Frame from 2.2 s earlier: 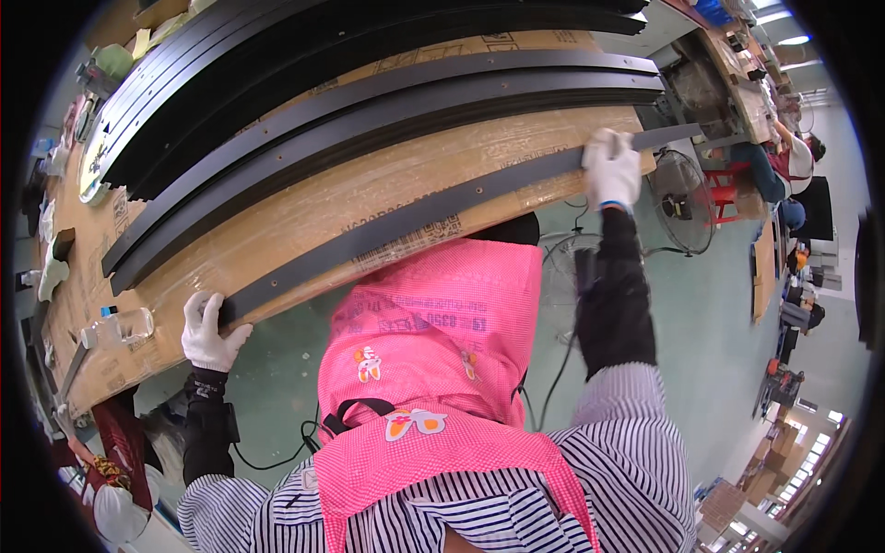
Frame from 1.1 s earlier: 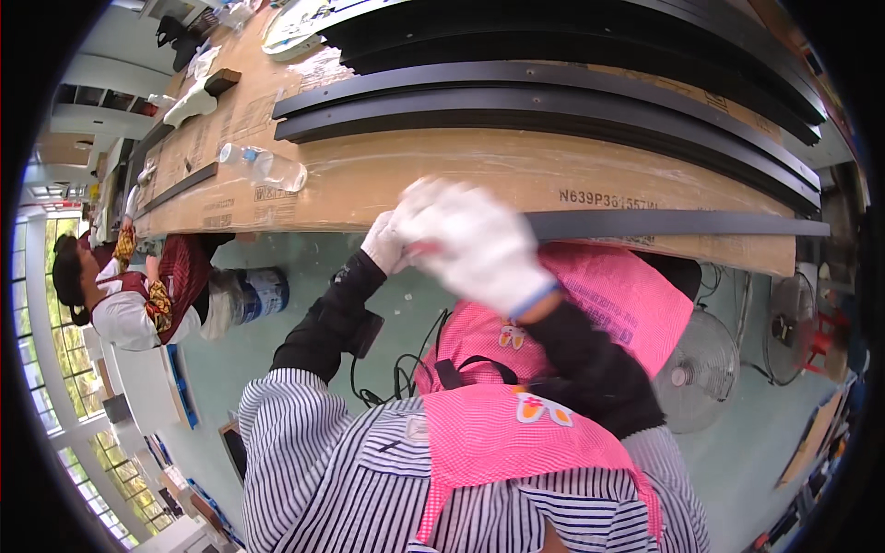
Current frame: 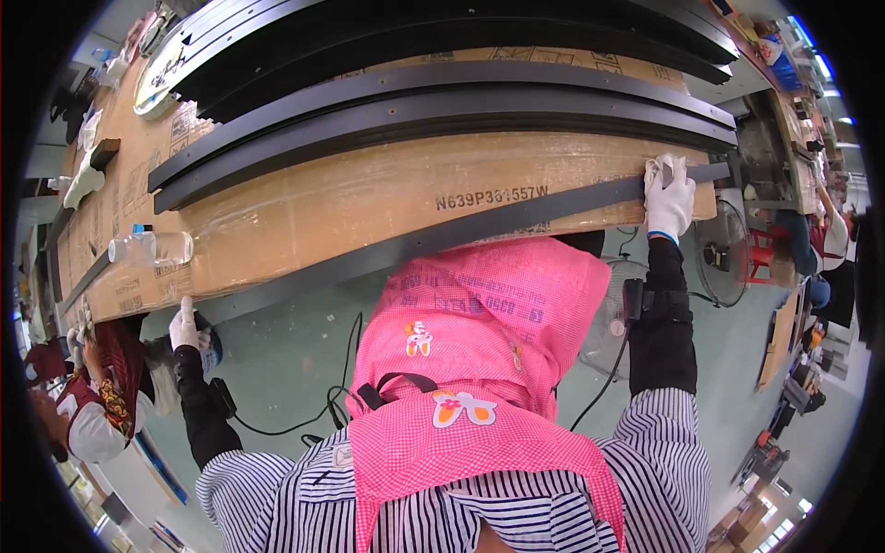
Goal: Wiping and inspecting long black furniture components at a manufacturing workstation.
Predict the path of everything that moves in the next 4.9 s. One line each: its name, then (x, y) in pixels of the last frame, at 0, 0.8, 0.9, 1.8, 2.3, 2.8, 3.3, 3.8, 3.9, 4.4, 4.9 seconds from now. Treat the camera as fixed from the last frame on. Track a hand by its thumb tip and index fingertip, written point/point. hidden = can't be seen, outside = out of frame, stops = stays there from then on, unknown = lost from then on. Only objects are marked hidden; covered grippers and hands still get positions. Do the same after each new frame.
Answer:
long black strip with holes: (412, 245) (469, 248) (453, 258) (488, 231) (436, 266) (442, 284) (441, 304) (433, 316) (434, 317) (427, 320) (398, 314)
white wiping cloth: (661, 171) (673, 183) (572, 187) (455, 229) (682, 173) (639, 80) (656, 88) (650, 105) (652, 104) (661, 163) (661, 163)
small metal scraper blade: hidden hidden hidden hidden hidden hidden hidden hidden hidden (658, 209) (605, 202)
left hand: (182, 292)/(190, 308) (405, 281)/(397, 253) (366, 305)/(357, 279) (347, 312)/(355, 271) (325, 343)/(319, 295) (358, 368)/(350, 317) (348, 370)/(358, 378) (342, 359)/(350, 392) (343, 365)/(350, 398) (332, 382)/(338, 405) (310, 382)/(313, 403)
right hand: (661, 169)/(675, 160) (651, 182)/(663, 178) (553, 207)/(560, 202) (470, 240)/(478, 230) (678, 164)/(692, 163) (632, 81)/(631, 71) (654, 80)/(668, 70) (660, 92)/(643, 90) (674, 97)/(657, 92) (659, 217)/(650, 216) (611, 209)/(611, 197)

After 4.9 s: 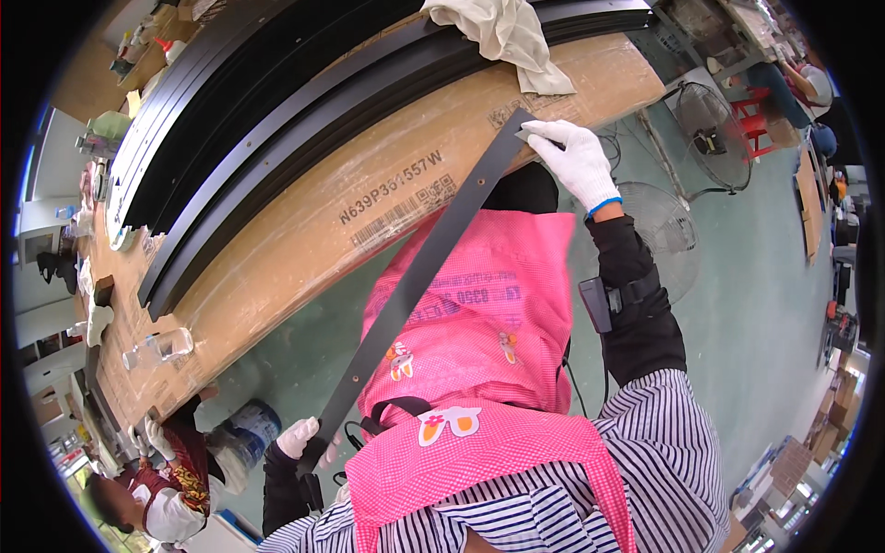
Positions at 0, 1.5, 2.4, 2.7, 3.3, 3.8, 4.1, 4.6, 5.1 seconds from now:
long black strip with holes: (382, 332) (380, 344) (385, 346) (390, 336) (392, 339) (386, 349) (387, 341) (376, 358) (427, 297)
small metal scraper blade: (521, 134) (496, 154) (446, 255) (524, 112) (528, 108) (489, 168) (389, 356) (391, 366) (447, 258)
left hand: (316, 420)/(336, 439) (312, 419)/(336, 442) (318, 417)/(345, 442) (320, 415)/(346, 437) (323, 413)/(348, 438) (330, 396)/(358, 426) (333, 387)/(359, 420) (348, 360)/(372, 399) (409, 278)/(429, 328)
right hand: (530, 138)/(527, 126) (509, 164)/(502, 146) (470, 246)/(461, 239) (525, 121)/(524, 113) (532, 118)/(528, 103) (492, 188)/(484, 174) (422, 334)/(409, 326) (417, 341)/(402, 331) (469, 250)/(467, 240)

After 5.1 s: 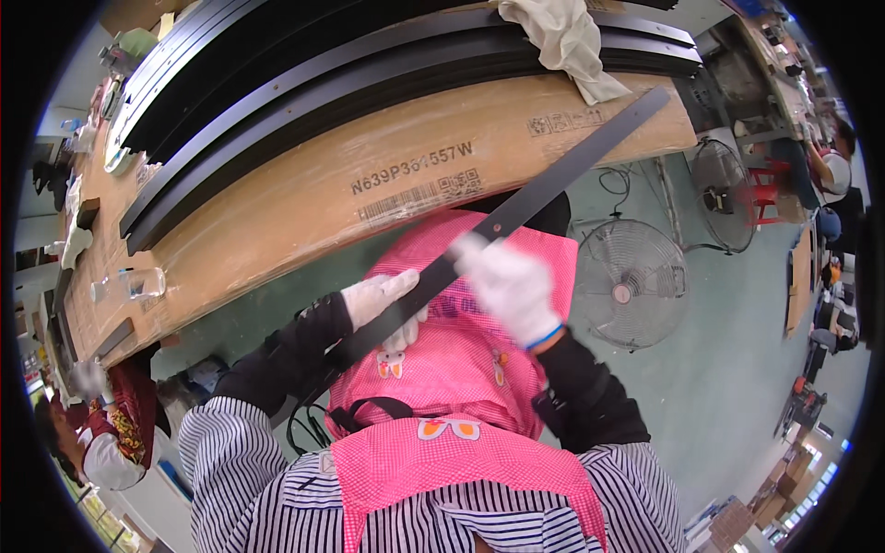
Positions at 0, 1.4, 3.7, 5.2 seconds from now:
long black strip with holes: (423, 288) (411, 285) (420, 287) (443, 281)
small metal scraper blade: (455, 252) (430, 282) (383, 335) (498, 244)
left hand: (409, 264)/(418, 319) (284, 405)/(277, 393) (315, 379)/(308, 371) (337, 382)/(325, 373)
right hand: (479, 249)/(479, 238) (461, 275)/(458, 258) (417, 315)/(412, 308) (498, 262)/(496, 242)

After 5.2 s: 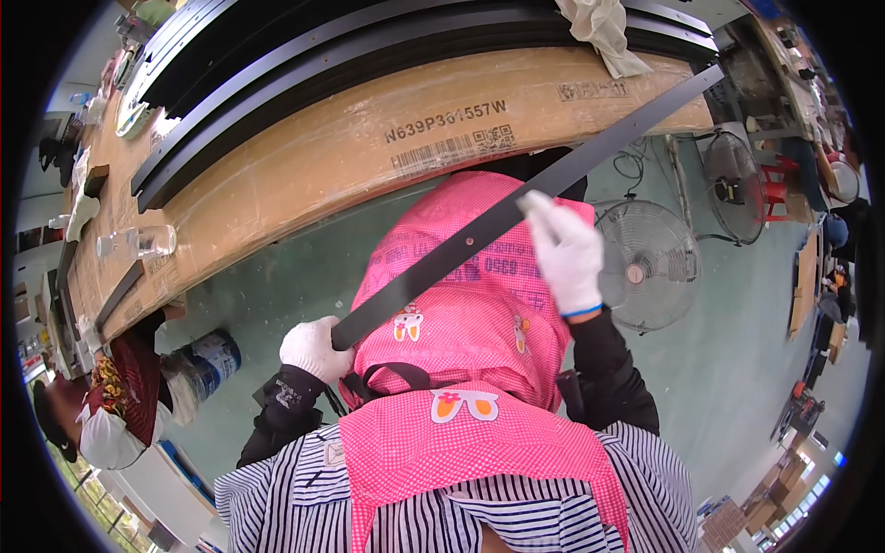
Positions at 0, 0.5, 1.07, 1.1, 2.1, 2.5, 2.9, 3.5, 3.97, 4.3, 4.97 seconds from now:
long black strip with holes: (463, 245) (464, 241) (497, 202) (506, 200) (499, 184) (548, 145) (541, 151) (537, 154) (544, 153) (538, 152) (549, 145)
small metal scraper blade: (524, 203) (516, 199) (549, 150) (583, 142) (511, 151) (487, 173) (392, 237) (547, 143) (559, 139) (436, 206) (481, 176)
left hand: (351, 347)/(338, 338) (357, 341)/(342, 331) (413, 273)/(399, 252) (419, 267)/(404, 247) (393, 268)/(385, 245) (433, 233)/(423, 201) (419, 246)/(409, 210) (423, 248)/(412, 210) (423, 249)/(410, 211) (417, 250)/(407, 210) (402, 251)/(396, 208)
right hand: (523, 220)/(522, 201) (531, 206)/(529, 194) (557, 153)/(552, 149) (568, 151)/(564, 147) (511, 172)/(510, 157) (499, 180)/(500, 166) (423, 233)/(417, 220) (538, 154)/(539, 145) (557, 146)/(561, 134) (447, 220)/(447, 199) (486, 192)/(487, 176)

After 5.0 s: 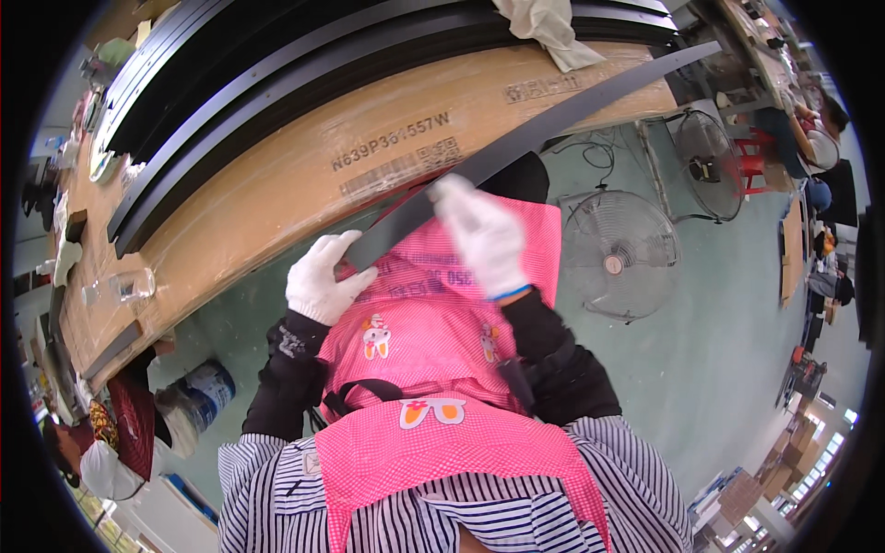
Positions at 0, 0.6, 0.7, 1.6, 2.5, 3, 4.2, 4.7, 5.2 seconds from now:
long black strip with holes: (505, 151) (526, 150) (522, 181) (495, 192) (458, 212) (468, 202) (507, 193) (514, 190) (515, 188)
small metal scraper blade: (434, 192) (542, 212) (562, 234) (436, 219) (478, 165) hidden (522, 169) (461, 227) (488, 215)
left hand: (367, 273)/(356, 231) (406, 275)/(414, 210) (397, 311)/(418, 278) (320, 240)/(414, 284) (302, 333)/(318, 336) (264, 343)/(286, 351) (385, 333)/(377, 269) (391, 333)/(378, 275) (394, 332)/(378, 275)
right hand: (441, 208)/(441, 191) (547, 197)/(528, 204) (570, 206)/(551, 204) (441, 235)/(437, 211) (547, 161)/(529, 161) (454, 221)/(434, 229) (525, 187)/(526, 168) (481, 231)/(475, 212) (496, 227)/(496, 209)

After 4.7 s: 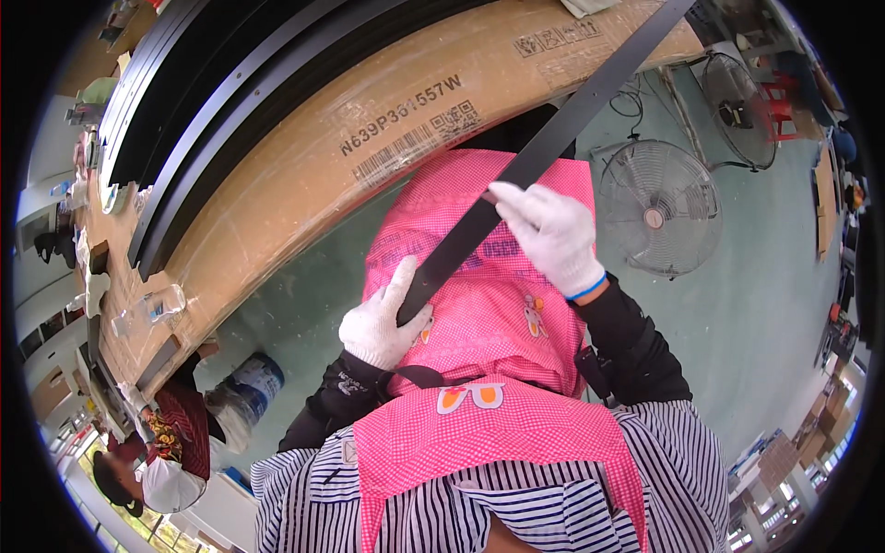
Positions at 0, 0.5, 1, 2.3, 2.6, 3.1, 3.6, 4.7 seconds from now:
long black strip with holes: (542, 149) (544, 148) (542, 151) (535, 168) (527, 163) (496, 164) (484, 134) (447, 164)
small metal scraper blade: (489, 196) (517, 180) (516, 185) (579, 114) (467, 216) (436, 231) (456, 150) (520, 85)
left hand: (427, 314)/(407, 255) (430, 313)/(407, 256) (430, 313)/(409, 259) (432, 309)/(373, 243) (418, 319)/(388, 259) (352, 352)/(333, 305) (307, 361)/(287, 315) (277, 370)/(265, 344)
right hand: (512, 199)/(503, 179) (528, 193)/(525, 173) (528, 194)/(525, 175) (579, 130)/(577, 115) (486, 225)/(475, 207) (470, 215)/(464, 207) (499, 144)/(496, 138) (555, 88)/(546, 77)

